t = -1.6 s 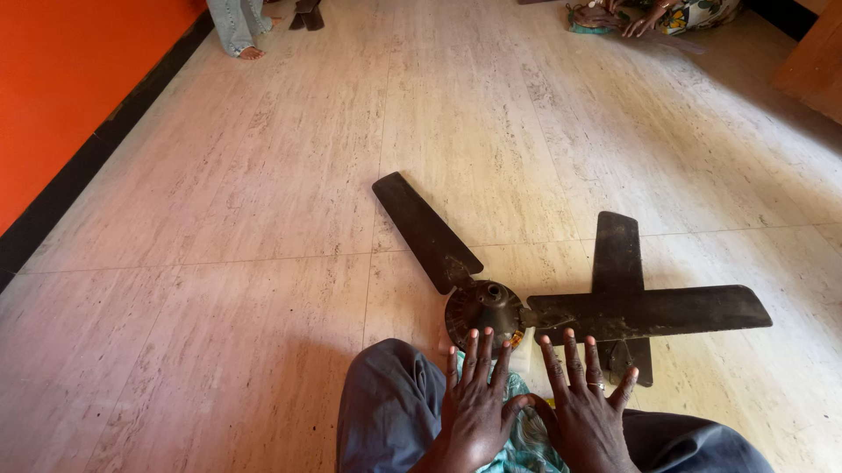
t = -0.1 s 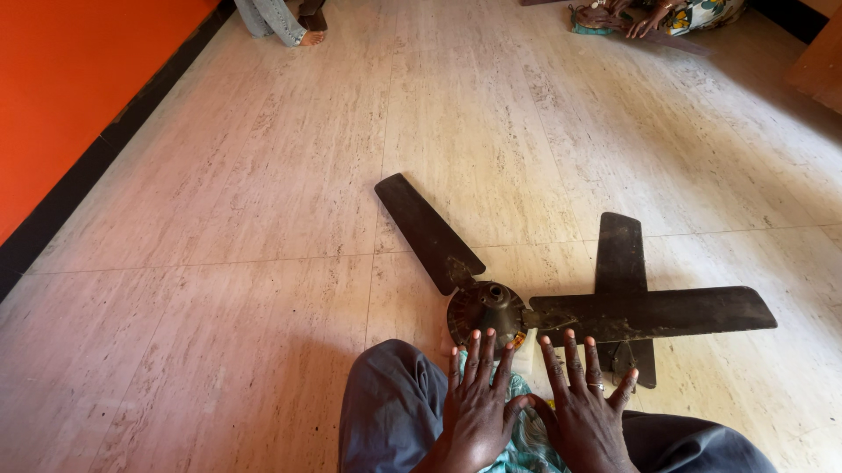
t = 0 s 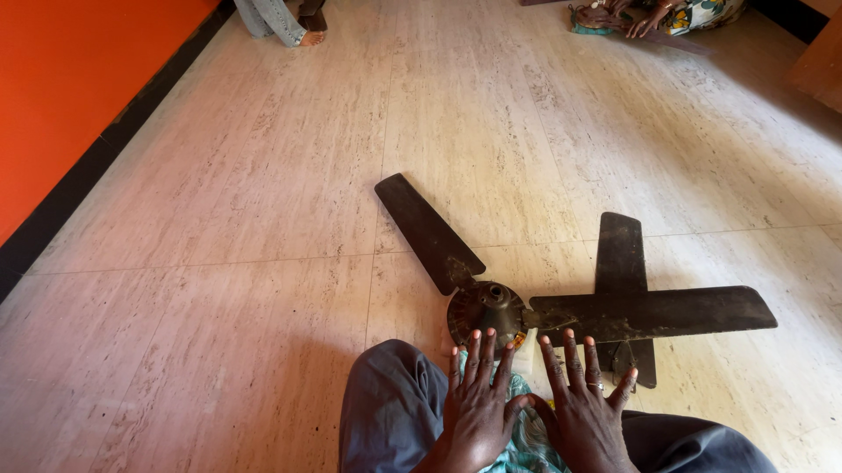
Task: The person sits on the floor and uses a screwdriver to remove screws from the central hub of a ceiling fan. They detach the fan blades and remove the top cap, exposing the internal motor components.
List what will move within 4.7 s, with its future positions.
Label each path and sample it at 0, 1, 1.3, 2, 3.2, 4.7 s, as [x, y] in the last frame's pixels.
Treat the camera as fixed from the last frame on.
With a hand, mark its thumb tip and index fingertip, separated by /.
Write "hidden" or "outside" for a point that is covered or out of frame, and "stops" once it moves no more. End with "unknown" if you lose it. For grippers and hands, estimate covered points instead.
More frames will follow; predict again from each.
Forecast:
yellow screwdriver: hidden [557, 390] [557, 390] [557, 390] [557, 390] [578, 367]
left hand: [529, 396]/[505, 343] [470, 317]/[467, 305] [464, 328]/[457, 305] [463, 342]/[455, 321] [494, 360]/[500, 368] [515, 404]/[514, 403]
right hand: [524, 398]/[547, 344] [589, 342]/[594, 341] [572, 348]/[575, 340] [555, 369]/[540, 344] [568, 344]/[568, 325] [576, 367]/[582, 359]

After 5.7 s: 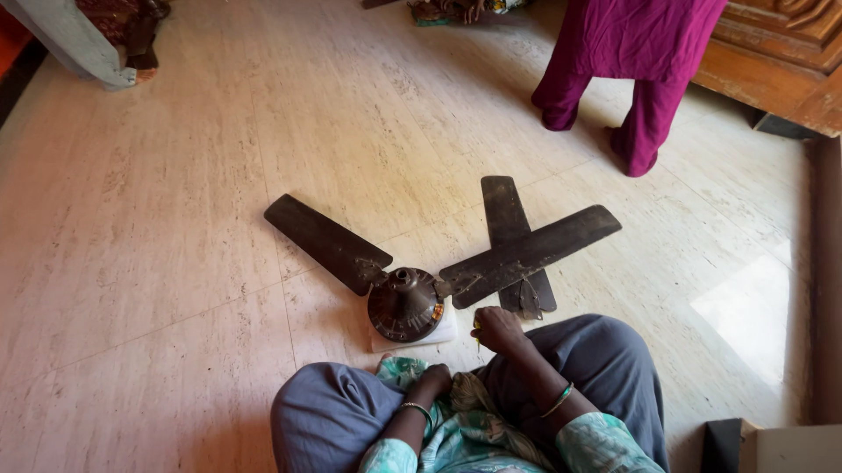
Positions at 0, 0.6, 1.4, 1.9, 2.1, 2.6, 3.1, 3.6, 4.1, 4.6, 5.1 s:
yellow screwdriver: [478, 330] [483, 297] [447, 294] [439, 292] [443, 291] [436, 296] [441, 289] [461, 289] hidden hidden hidden
left hand: [453, 377]/[449, 375] [441, 357]/[447, 354] [388, 334]/[391, 326] [392, 338]/[387, 330] [392, 338]/[385, 326] [389, 341]/[382, 325] [391, 339]/[386, 323] [417, 343]/[420, 338] [448, 354]/[454, 352] [454, 359]/[460, 361] [434, 388]/[432, 392]
right hand: [473, 335]/[481, 327] [479, 297]/[482, 285] [444, 293]/[450, 283] [441, 297]/[432, 277] [443, 291]/[439, 272] [436, 287]/[428, 275] [442, 282]/[435, 271] [459, 291]/[448, 281] [445, 369]/[445, 359] [458, 362]/[462, 355] [474, 353]/[478, 343]

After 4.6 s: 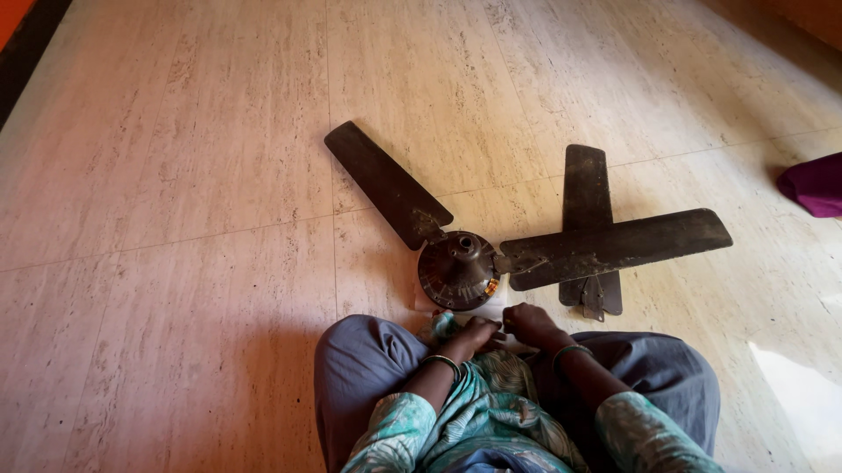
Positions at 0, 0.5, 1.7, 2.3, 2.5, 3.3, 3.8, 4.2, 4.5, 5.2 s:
left hand: [502, 327]/[506, 329] [474, 348]/[471, 351] [433, 306]/[420, 294] [443, 316]/[424, 288] [444, 308]/[421, 291] [453, 308]/[435, 295] [453, 311]/[427, 275] [459, 315]/[431, 281] [459, 315]/[435, 286] [459, 315]/[436, 287]
right hand: [505, 330]/[510, 324] [523, 325]/[530, 315] [524, 316]/[527, 311] [520, 313]/[528, 309] [512, 290]/[523, 292] [500, 274]/[496, 265] [500, 267]/[501, 262] [501, 266]/[503, 266] [498, 271]/[496, 266] [499, 266]/[503, 264]

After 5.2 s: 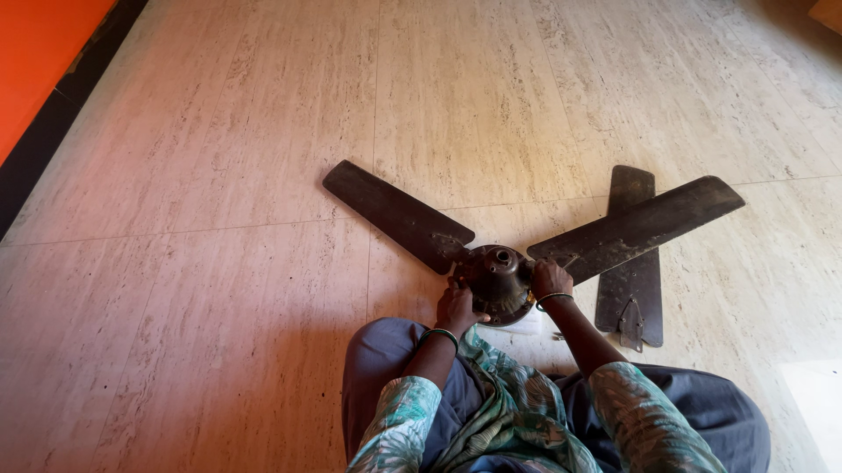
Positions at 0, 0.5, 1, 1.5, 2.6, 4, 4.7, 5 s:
left hand: [489, 319]/[468, 289] [489, 319]/[467, 288] [483, 322]/[462, 274] stops
right hand: [535, 273]/[539, 272] [569, 306]/[568, 299] [575, 321]/[564, 313] [567, 317]/[569, 313] [572, 322]/[577, 314] [567, 320]/[575, 318] stops

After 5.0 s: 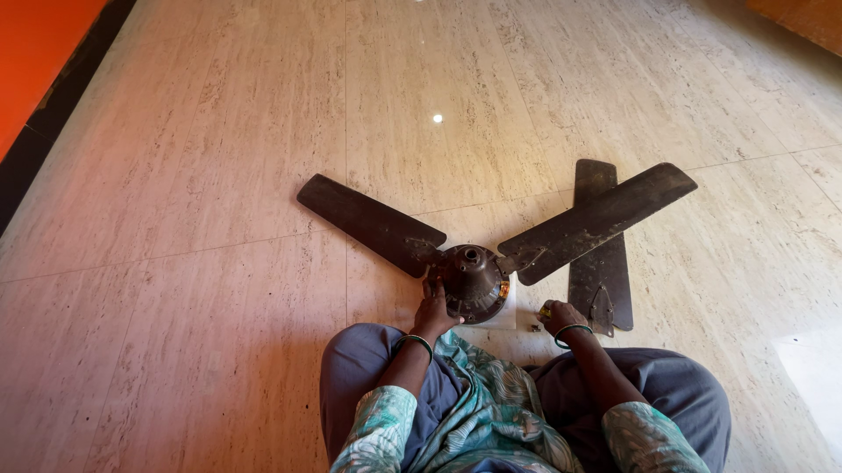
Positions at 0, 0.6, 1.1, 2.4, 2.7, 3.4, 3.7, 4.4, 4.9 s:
yellow screwdriver: [545, 313] [528, 267] [506, 248] [500, 251] [499, 250] [504, 252] [499, 251] [498, 252] [494, 256]
left hand: [462, 322]/[437, 276] [464, 323]/[438, 276] [464, 326]/[438, 279] [464, 325]/[437, 279] [464, 325]/[438, 278] [464, 324]/[438, 278] [480, 327]/[481, 318] [508, 303]/[509, 282] [506, 303]/[502, 290]
right hand: [535, 315]/[542, 312] [524, 272]/[529, 261] [507, 241]/[509, 229] [501, 239]/[499, 231] [500, 241]/[490, 229] [505, 240]/[509, 230] [497, 240]/[500, 232] [498, 242]/[493, 234] [493, 246]/[488, 236]

